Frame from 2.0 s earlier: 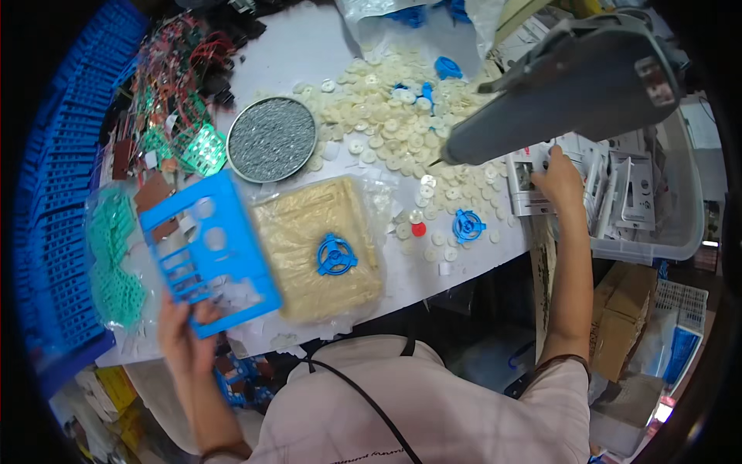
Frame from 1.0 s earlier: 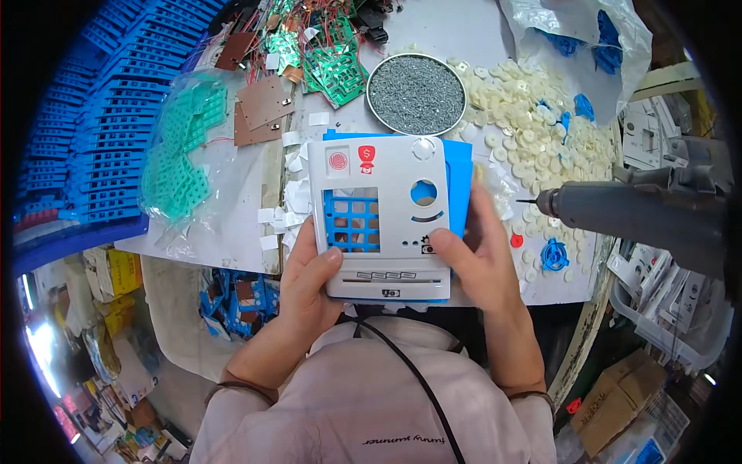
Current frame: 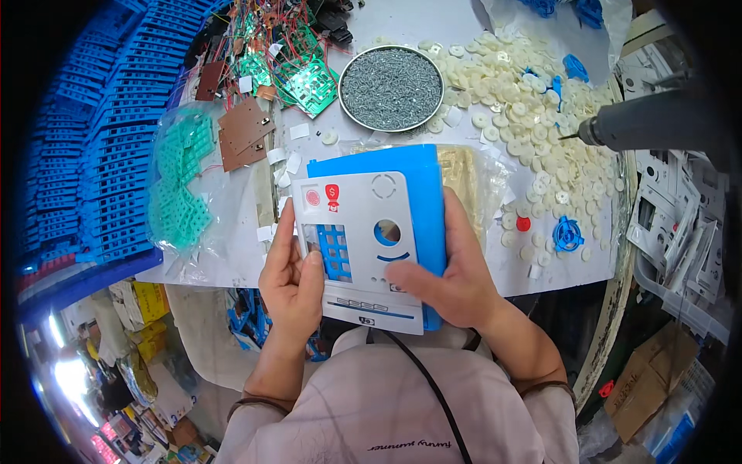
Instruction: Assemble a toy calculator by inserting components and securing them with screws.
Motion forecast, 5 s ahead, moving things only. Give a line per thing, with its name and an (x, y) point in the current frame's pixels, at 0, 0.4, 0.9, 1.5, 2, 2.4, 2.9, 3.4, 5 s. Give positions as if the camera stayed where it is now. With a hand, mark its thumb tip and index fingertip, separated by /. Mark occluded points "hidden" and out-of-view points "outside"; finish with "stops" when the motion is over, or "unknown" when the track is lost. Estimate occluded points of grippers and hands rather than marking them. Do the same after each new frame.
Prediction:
blue plastic housing: (380, 234) (367, 240) (355, 238) (347, 211) (353, 218) (350, 208) (339, 205) (336, 229) (374, 196)
white printed faceplate: (359, 249) (352, 255) (343, 252) (340, 230) (340, 236) (329, 229) (314, 231) (331, 253) (365, 218)
left hand: (315, 255)/(286, 204) (307, 265)/(278, 216) (306, 260)/(278, 216) (290, 243)/(269, 207) (287, 241)/(282, 206) (305, 241)/(277, 201) (373, 307)/(258, 201) (258, 235)/(258, 196) (285, 225)/(308, 251)
right hand: (396, 260)/(401, 187) (376, 274)/(386, 188) (368, 270)/(374, 189) (387, 298)/(378, 220) (402, 332)/(375, 226) (397, 312)/(377, 241) (382, 310)/(376, 233) (415, 302)/(406, 255) (413, 285)/(410, 224)

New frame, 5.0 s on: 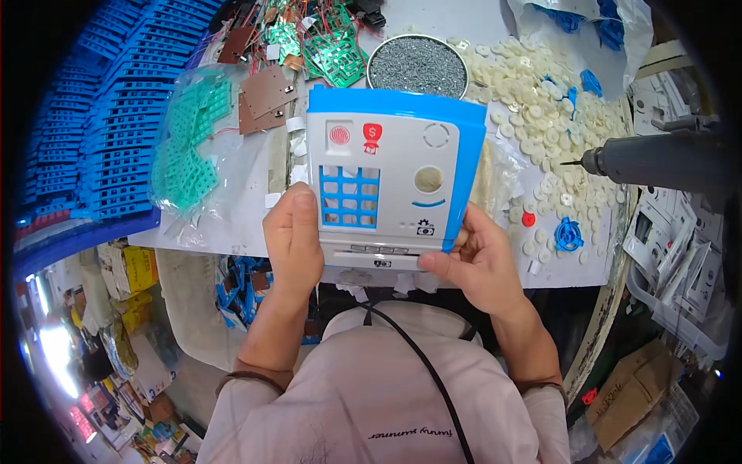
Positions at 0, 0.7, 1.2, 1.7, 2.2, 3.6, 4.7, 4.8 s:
blue plastic housing: (392, 172) (416, 220) (436, 205) (432, 200) (428, 195) stops
white printed faceplate: (381, 191) (416, 177) (438, 168) (434, 162) (427, 157) stops
left hand: (300, 190)/(318, 220) (352, 218)/(378, 203) (392, 218)/(373, 166) (389, 213)/(370, 160) (410, 251)/(431, 208) (439, 271)/(429, 272) (426, 237)/(444, 217) (427, 236)/(444, 216)
right hand: (423, 262)/(424, 203) (494, 252)/(506, 208) (484, 226)/(504, 173) (474, 217)/(479, 177) (469, 211)/(467, 178) (455, 267)/(455, 245) (464, 205)/(475, 206) (463, 205)/(475, 207)

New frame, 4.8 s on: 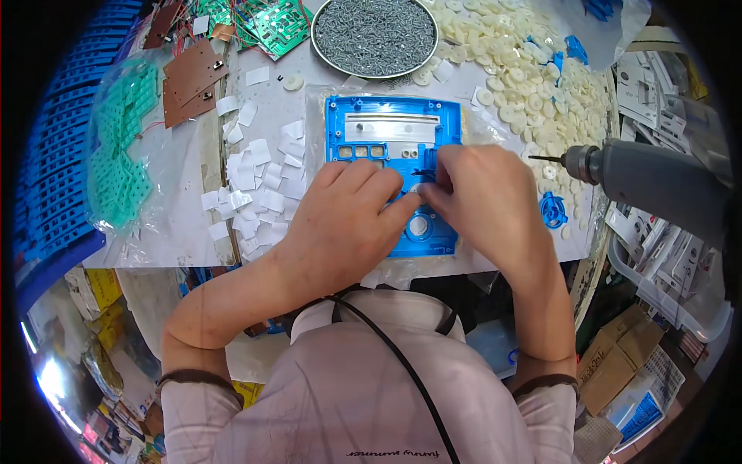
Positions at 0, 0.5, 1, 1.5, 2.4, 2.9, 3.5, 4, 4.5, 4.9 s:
gray electric screwdriver: (655, 183) (668, 180) (653, 213) (626, 308) (579, 256) (678, 217) (670, 164) (671, 153) stops
green rubber keypad: hidden hidden hidden hidden hidden hidden hidden (301, 237) (354, 181) (358, 172)
left hand: (394, 223)/(414, 199) (377, 44)/(369, 30) (424, 213)/(413, 201) (423, 251)/(431, 237) (413, 230)/(405, 215) (335, 181)/(331, 158) (155, 99)/(146, 92) (280, 235)/(281, 198) (319, 217)/(321, 197) (213, 96)/(195, 69)
right hand: (435, 184)/(449, 185) (704, 238)/(704, 131) (622, 255)/(632, 121) (575, 377)/(615, 279) (426, 219)/(459, 191) (637, 237)/(649, 117) (627, 147)/(621, 70) (394, 260)/(367, 185) (372, 172)/(369, 147) (374, 206)/(365, 145)

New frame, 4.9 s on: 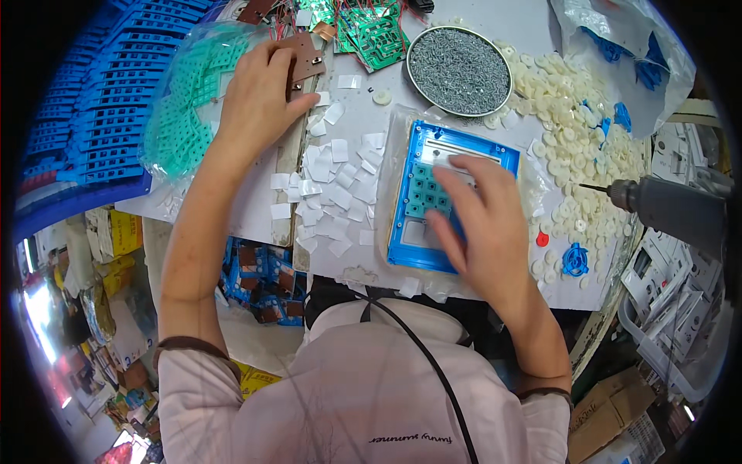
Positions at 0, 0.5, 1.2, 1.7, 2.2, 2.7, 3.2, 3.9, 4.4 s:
brown and green wired circuit board: (297, 58) (294, 58) (273, 56) (387, 42) (403, 155) (390, 146) (360, 154) (385, 192) (413, 232)
left hand: (304, 85)/(294, 55) (294, 77)/(288, 42) (215, 86)/(239, 60) (364, 214)/(353, 167) (351, 177)/(359, 182) (298, 196)/(308, 145) (333, 190)/(340, 140) (349, 202)/(355, 175) (367, 225)/(383, 208)
right hand: (434, 223)/(442, 170) (408, 273)/(417, 194) (414, 223)/(422, 151) (424, 56)/(371, 44) (425, 175)/(427, 143) (409, 152)/(385, 157) (378, 246)/(363, 192) (457, 235)/(458, 217) (468, 254)/(464, 224)

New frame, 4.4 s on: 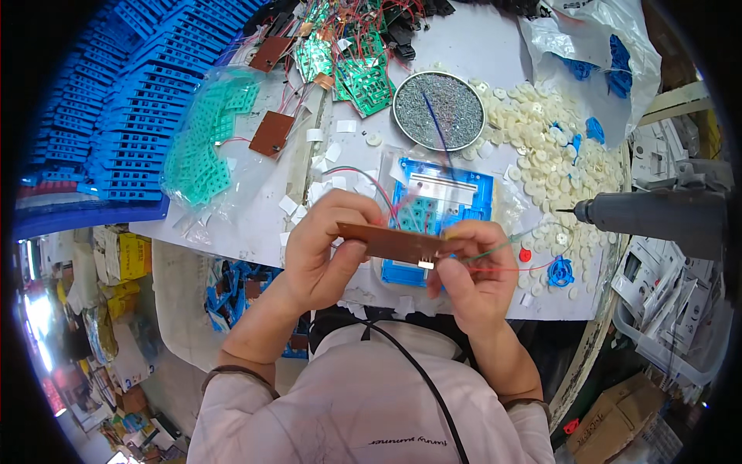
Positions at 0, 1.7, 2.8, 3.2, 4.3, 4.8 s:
brown and green wired circuit board: (394, 245) (419, 289) (422, 219) (425, 218) (421, 223) (406, 241)
left hand: (358, 243)/(371, 228) (403, 310)/(413, 305) (394, 298)/(406, 255) (395, 295)/(406, 252) (387, 259)/(396, 249) (386, 245)/(396, 213)
right hand: (443, 262)/(437, 238) (452, 266)/(447, 256) (442, 201)/(423, 179) (474, 248)/(478, 214) (449, 204)/(453, 204) (441, 217)/(437, 212)

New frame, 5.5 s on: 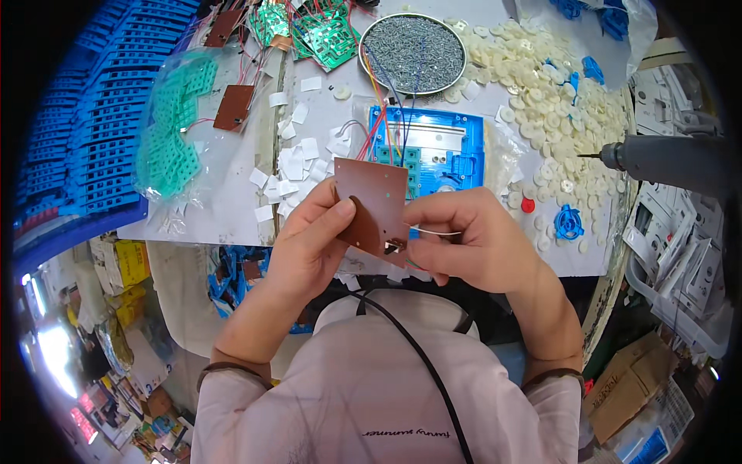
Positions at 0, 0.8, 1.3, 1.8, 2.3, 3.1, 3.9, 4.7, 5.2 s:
gray electric screwdriver: (672, 162) (672, 162) (672, 162) (672, 162) (672, 162) (672, 162) (672, 162) (614, 231) (622, 213)
brown and green wired circuit board: (372, 211) (407, 265) (424, 234) (414, 178) (405, 173) (402, 169) (394, 165) stops
left hand: (338, 202)/(365, 180) (368, 271)/(383, 246) (396, 283)/(414, 236) (383, 313)/(389, 244) (366, 239)/(366, 202) (385, 242)/(397, 196) (396, 57)/(388, 56) (427, 211)/(437, 201) (397, 47)/(390, 45)
right hand: (408, 248)/(389, 235) (488, 316)/(493, 302) (446, 226)/(442, 209) (425, 163)/(430, 152) (416, 155)/(428, 140) (407, 243)/(409, 182) (539, 287)/(554, 237) (559, 257)/(570, 175) (580, 213)/(576, 152)

